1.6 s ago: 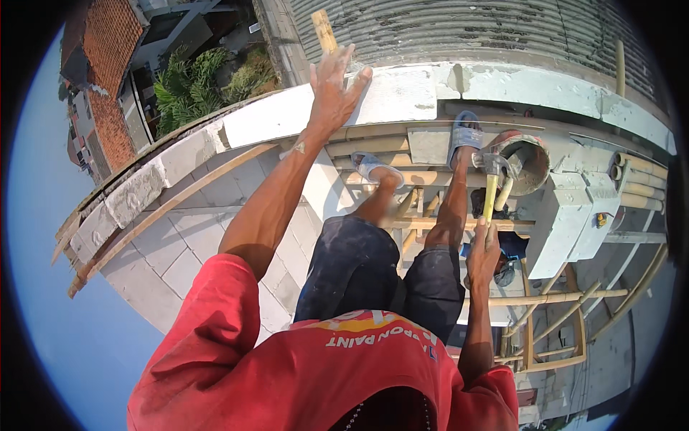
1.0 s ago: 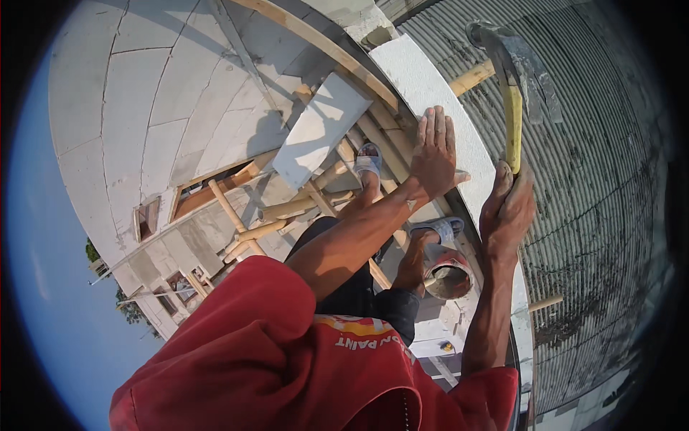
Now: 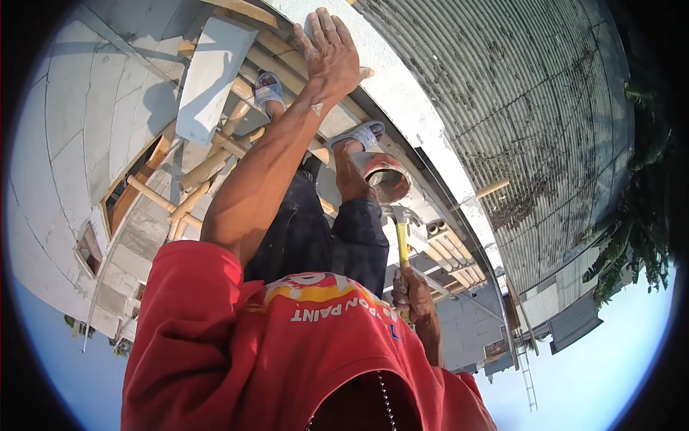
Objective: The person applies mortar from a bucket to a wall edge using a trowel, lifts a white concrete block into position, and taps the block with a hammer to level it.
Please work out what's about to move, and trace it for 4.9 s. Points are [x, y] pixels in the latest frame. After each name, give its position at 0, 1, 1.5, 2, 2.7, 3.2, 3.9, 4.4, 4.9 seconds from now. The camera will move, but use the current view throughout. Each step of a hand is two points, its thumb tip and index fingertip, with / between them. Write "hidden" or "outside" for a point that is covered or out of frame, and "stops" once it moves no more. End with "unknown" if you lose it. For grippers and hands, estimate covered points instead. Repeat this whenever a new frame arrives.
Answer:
claw hammer with yellow handle: [403, 248] [409, 175] [377, 244] [366, 162] [382, 115] [397, 145] [464, 200] [464, 192] [464, 192]
left hand: [369, 68]/[334, 18] [376, 73]/[341, 21] [352, 54]/[337, 23] [296, 130]/[284, 119] [259, 169]/[247, 158] [344, 129]/[348, 126] [354, 81]/[364, 18] [348, 70]/[360, 6] [361, 68]/[386, 10]
right hand: [408, 262]/[401, 281] [419, 179]/[412, 190] [422, 240]/[411, 257] [420, 197]/[420, 214] [428, 152]/[427, 171] [388, 193]/[387, 190] [447, 187]/[443, 186] [402, 186]/[398, 193] [361, 185]/[364, 196]

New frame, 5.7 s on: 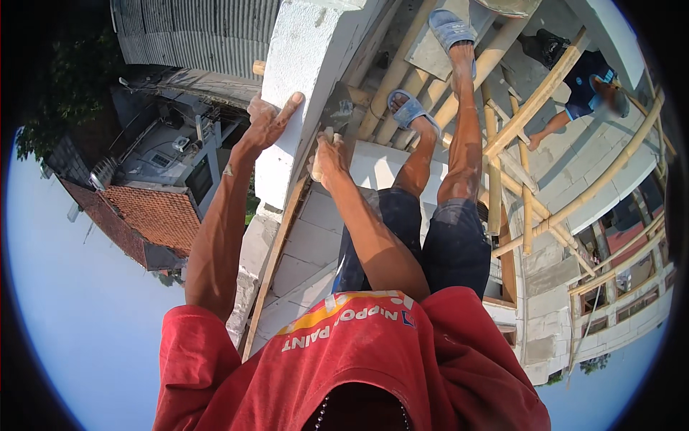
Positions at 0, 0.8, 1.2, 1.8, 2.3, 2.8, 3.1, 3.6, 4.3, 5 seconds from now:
claw hammer with yellow handle: hidden hidden hidden hidden hidden outside outside [372, 144] [331, 136] [343, 140]
mortar trowel with wooden handle: [332, 127] [372, 55] [432, 75] outside outside stops
left hand: [306, 101]/[279, 103] [301, 97]/[276, 96] [302, 95]/[282, 91] [312, 101]/[280, 93] [301, 124]/[260, 114] [303, 119]/[263, 108] [300, 110]/[275, 101] [300, 141]/[257, 110] [298, 143]/[257, 113] [301, 140]/[263, 108]
right hand: [319, 133]/[321, 137] [368, 64]/[365, 69] [444, 99]/[425, 94] outside outside unknown

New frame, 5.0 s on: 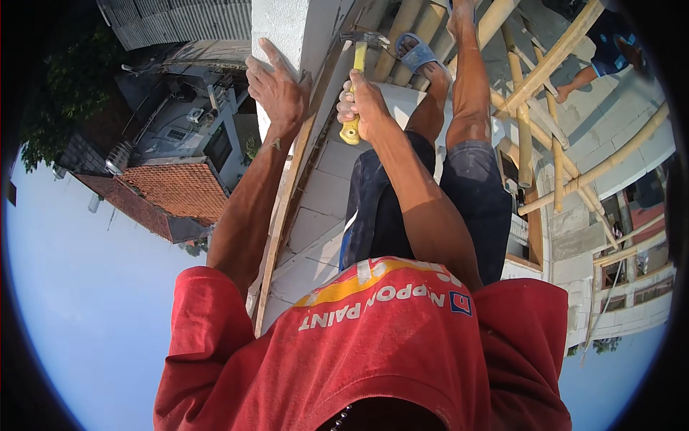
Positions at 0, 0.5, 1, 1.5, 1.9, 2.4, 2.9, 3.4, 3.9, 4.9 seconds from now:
claw hammer with yellow handle: [357, 73] [398, 76] [349, 84] outside outside [333, 18] outside hidden hidden hidden
left hand: [309, 76]/[261, 43] [308, 77]/[256, 43] [311, 76]/[266, 42] [300, 65]/[266, 48] [284, 37]/[270, 49] [275, 41]/[273, 41] [275, 46]/[274, 46] [282, 54]/[261, 63] [280, 58]/[260, 68] [270, 58]/[262, 67]
right hand: [350, 76]/[346, 92] [392, 70]/[382, 86] [349, 85]/[342, 104] outside [479, 0]/[471, 29] [388, 53]/[391, 35] [443, 38]/[444, 39] unknown

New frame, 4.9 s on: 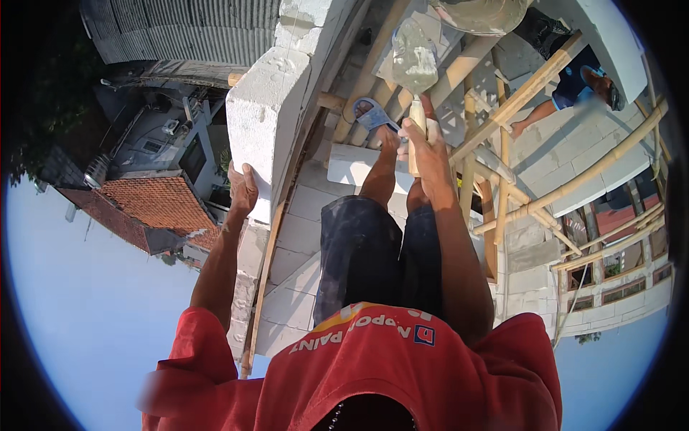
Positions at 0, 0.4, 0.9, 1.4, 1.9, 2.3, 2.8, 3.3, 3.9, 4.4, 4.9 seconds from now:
mortar trowel with wooden handle: [416, 88] [311, 157] [318, 119] [374, 123] [272, 182] [238, 216] [234, 191] [231, 210] [215, 46] [233, 137] [235, 163]
left hand: [246, 163]/[240, 157] [251, 152]/[243, 146] [250, 150]/[236, 142] [262, 151]/[242, 143] [266, 143]/[244, 136] [266, 184]/[251, 199] [275, 180]/[257, 195] stops
right hand: [409, 120]/[411, 121] [300, 168]/[303, 169] [303, 131]/[308, 134] [389, 166]/[390, 160] [353, 216]/[375, 183] [289, 225]/[266, 201] [275, 193]/[252, 173] [240, 206]/[263, 199] [223, 23]/[242, 2] [236, 128]/[242, 113] [228, 150]/[237, 133]

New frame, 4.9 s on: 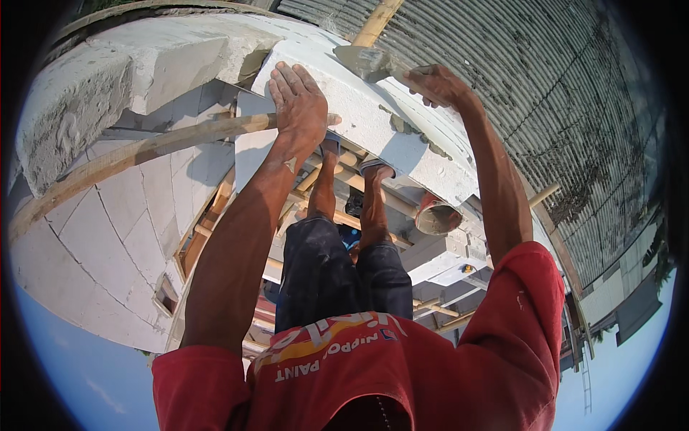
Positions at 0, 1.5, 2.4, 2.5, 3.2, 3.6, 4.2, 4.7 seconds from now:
mortar trowel with wooden handle: [382, 68] [318, 74] [299, 86] [300, 84] [320, 61] [335, 202] [293, 111] [357, 191]
left hand: [339, 116]/[296, 67] [293, 220]/[278, 199] [303, 229]/[292, 215] [305, 230]/[294, 217] [317, 232]/[307, 224] [320, 241]/[315, 235] [317, 239]/[313, 235] [315, 240]/[309, 233]
right hand: [409, 76]/[415, 87] [329, 139]/[345, 120] [317, 139]/[323, 110] [334, 137]/[327, 107] [360, 120]/[371, 80] [350, 231]/[367, 225] [304, 137]/[320, 136] [371, 237]/[380, 226]

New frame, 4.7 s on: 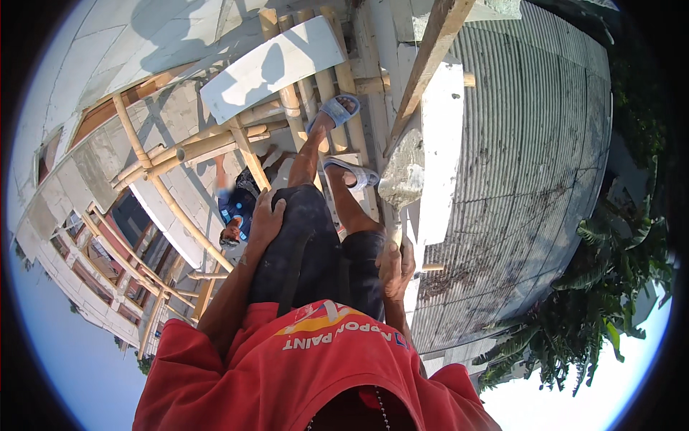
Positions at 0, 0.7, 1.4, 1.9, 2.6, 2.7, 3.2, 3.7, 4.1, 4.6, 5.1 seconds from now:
claw hammer with yellow handle: [409, 265] [409, 265] [409, 265] [409, 265] [409, 265] [409, 265] [408, 265] [429, 246] [460, 217] [444, 157] [448, 180]
mortar trowel with wooden handle: [399, 196] [455, 105] [466, 165] [344, 274] [346, 242] [349, 238] [326, 232] [322, 247] [313, 251] [316, 245] [327, 249]
left hand: [282, 201]/[272, 189] [266, 178]/[259, 162] [327, 177]/[331, 155] [398, 251]/[387, 241] [363, 229]/[364, 215] [360, 250]/[360, 237] [404, 262]/[415, 253] [427, 268]/[435, 259] [460, 219]/[465, 199] [441, 152]/[449, 136] [436, 166]/[457, 173]
right hand: [397, 239]/[391, 232] [424, 144]/[443, 139] [412, 200]/[432, 194] [322, 290]/[324, 284] [340, 240]/[335, 237] [342, 238]/[337, 235] [321, 235]/[312, 232] [312, 248]/[306, 248] [303, 248]/[296, 249] [301, 244]/[294, 244] [316, 251]/[305, 244]

